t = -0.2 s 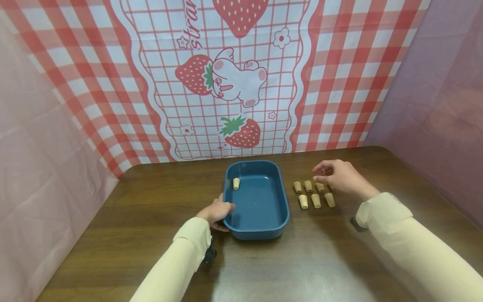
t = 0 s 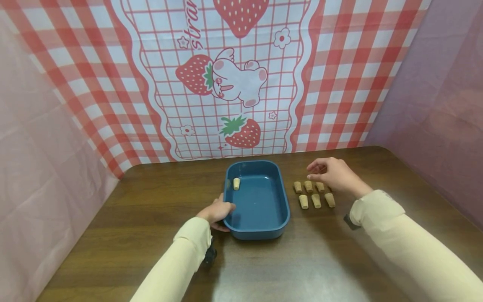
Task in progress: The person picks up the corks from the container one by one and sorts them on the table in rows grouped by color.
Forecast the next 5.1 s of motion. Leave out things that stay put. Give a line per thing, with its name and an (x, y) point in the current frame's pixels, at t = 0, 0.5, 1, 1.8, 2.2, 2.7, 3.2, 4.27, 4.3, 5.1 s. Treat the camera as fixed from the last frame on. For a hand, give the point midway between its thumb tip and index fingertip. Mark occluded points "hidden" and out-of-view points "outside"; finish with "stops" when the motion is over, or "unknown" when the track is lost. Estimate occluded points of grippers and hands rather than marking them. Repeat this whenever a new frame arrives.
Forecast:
right hand: (311, 174) (294, 170) (278, 167) (250, 173) (244, 178) (243, 180) (243, 180) (241, 183) (241, 183) (240, 177)

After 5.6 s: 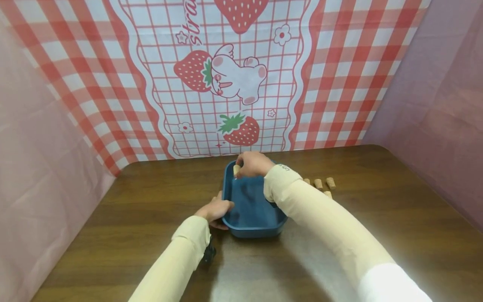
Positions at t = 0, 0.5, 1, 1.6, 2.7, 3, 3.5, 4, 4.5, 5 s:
light beige cork: (236, 170) (247, 169) (263, 169) (282, 169) (318, 178) (327, 181) (337, 189) (340, 194) stops
right hand: (241, 172) (252, 169) (267, 169) (286, 170) (322, 180) (330, 183) (340, 190) (344, 196) stops

